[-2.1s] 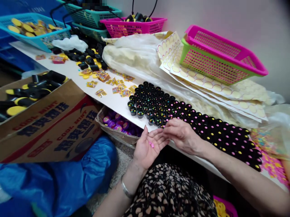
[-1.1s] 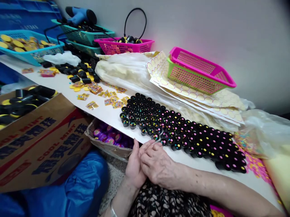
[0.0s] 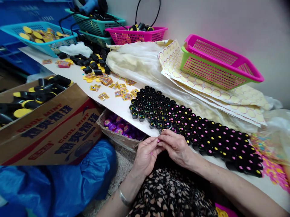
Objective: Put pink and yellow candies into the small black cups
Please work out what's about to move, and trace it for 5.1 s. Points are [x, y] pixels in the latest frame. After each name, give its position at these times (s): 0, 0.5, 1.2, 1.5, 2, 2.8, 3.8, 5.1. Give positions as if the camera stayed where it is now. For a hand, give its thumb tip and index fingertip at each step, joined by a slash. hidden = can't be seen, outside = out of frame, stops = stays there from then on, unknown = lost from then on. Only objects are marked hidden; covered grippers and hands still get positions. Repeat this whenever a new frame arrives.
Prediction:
small handful of pink candies: hidden [153, 156] [152, 154] [148, 151] [146, 147] stops
left hand: [159, 140]/[162, 140] [158, 141]/[160, 143] [157, 140]/[160, 139] [153, 138]/[156, 140] [151, 136]/[153, 137] [153, 136]/[154, 138] [153, 135]/[155, 137] [143, 131]/[158, 132]
right hand: [161, 142]/[157, 145] [163, 146]/[162, 151] [160, 142]/[158, 147] [175, 105]/[173, 107] [174, 101]/[173, 104] [175, 102]/[173, 104] [177, 100]/[175, 101] [156, 151]/[150, 149]

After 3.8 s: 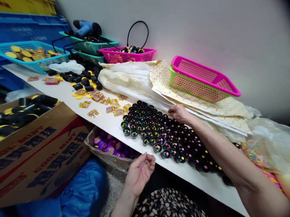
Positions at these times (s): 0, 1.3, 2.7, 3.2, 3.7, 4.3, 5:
left hand: [147, 154]/[149, 157] [137, 152]/[152, 152] [140, 152]/[151, 154] [137, 155]/[154, 153] [150, 165]/[153, 163] [151, 168]/[151, 166] [147, 160]/[146, 155]
right hand: [170, 114]/[168, 115] [152, 175]/[145, 172] [162, 134]/[161, 136] [148, 178]/[142, 176] [154, 173]/[148, 172] [154, 169]/[148, 169] [159, 167]/[153, 159]

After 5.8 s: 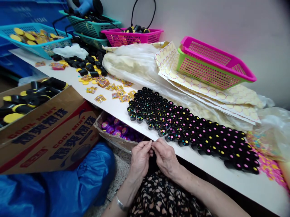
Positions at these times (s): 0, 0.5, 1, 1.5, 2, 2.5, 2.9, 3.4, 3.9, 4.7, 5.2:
left hand: [152, 143]/[154, 145] [152, 143]/[152, 146] [155, 144]/[158, 146] [155, 144]/[157, 147] [155, 144]/[157, 146] [169, 152]/[168, 149] [206, 178]/[204, 182] [261, 215]/outside outside [278, 174]/outside [284, 186]/outside
right hand: [156, 148]/[150, 150] [155, 150]/[150, 149] [163, 123]/[161, 126] [162, 125]/[162, 129] [161, 123]/[160, 127] [246, 164]/[242, 158] [267, 160]/[277, 164] [266, 158]/[266, 159] [251, 154]/[255, 160] outside outside

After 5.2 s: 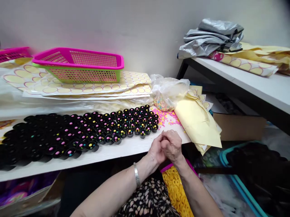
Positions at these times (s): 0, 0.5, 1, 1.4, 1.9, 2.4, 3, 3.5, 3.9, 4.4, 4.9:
handful of pink and yellow candies: hidden [166, 165] [163, 156] [152, 162] [100, 192] [69, 203] outside [9, 208] [15, 200] [17, 196] [5, 208]
left hand: [164, 133]/[166, 137] [171, 152]/[176, 159] [163, 142]/[168, 142] [157, 155]/[157, 152] [100, 169]/[102, 176] [46, 185]/[53, 182] [32, 193]/[37, 186] [19, 187]/[17, 184] [20, 182]/[23, 178] [22, 181]/[22, 177] outside/[14, 182]
right hand: [163, 145]/[162, 141] [172, 122]/[170, 120] [166, 137]/[163, 137] [154, 168]/[149, 169] [96, 192]/[91, 193] [25, 208]/[31, 216] [37, 191]/[36, 196] [25, 165]/[29, 169] [28, 165]/[34, 168] [30, 166]/[38, 168] [19, 175]/[22, 180]

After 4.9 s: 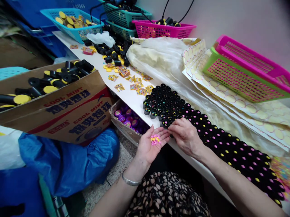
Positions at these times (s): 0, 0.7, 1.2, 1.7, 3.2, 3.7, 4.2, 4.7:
handful of pink and yellow candies: [155, 140] [159, 143] [160, 145] [160, 141] stops
left hand: [154, 127]/[163, 128] [162, 130]/[166, 131] [166, 135]/[167, 134] [166, 133]/[167, 130] [162, 133]/[164, 131] [162, 132]/[164, 131] [162, 132]/[164, 131] [153, 125]/[166, 127]
right hand: [172, 130]/[168, 132] [166, 141]/[162, 139] [170, 139]/[165, 139] [171, 135]/[165, 136] [173, 116]/[171, 118] [171, 116]/[170, 119] [171, 116]/[171, 120] [166, 138]/[161, 137]

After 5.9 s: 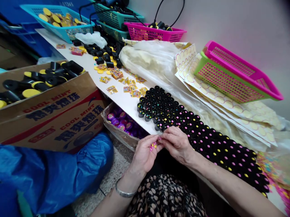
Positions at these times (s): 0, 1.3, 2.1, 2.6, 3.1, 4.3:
right hand: [162, 140]/[159, 141] [169, 113]/[168, 115] [171, 124]/[168, 127] [160, 143]/[157, 142] [164, 137]/[158, 138] [175, 110]/[174, 112]

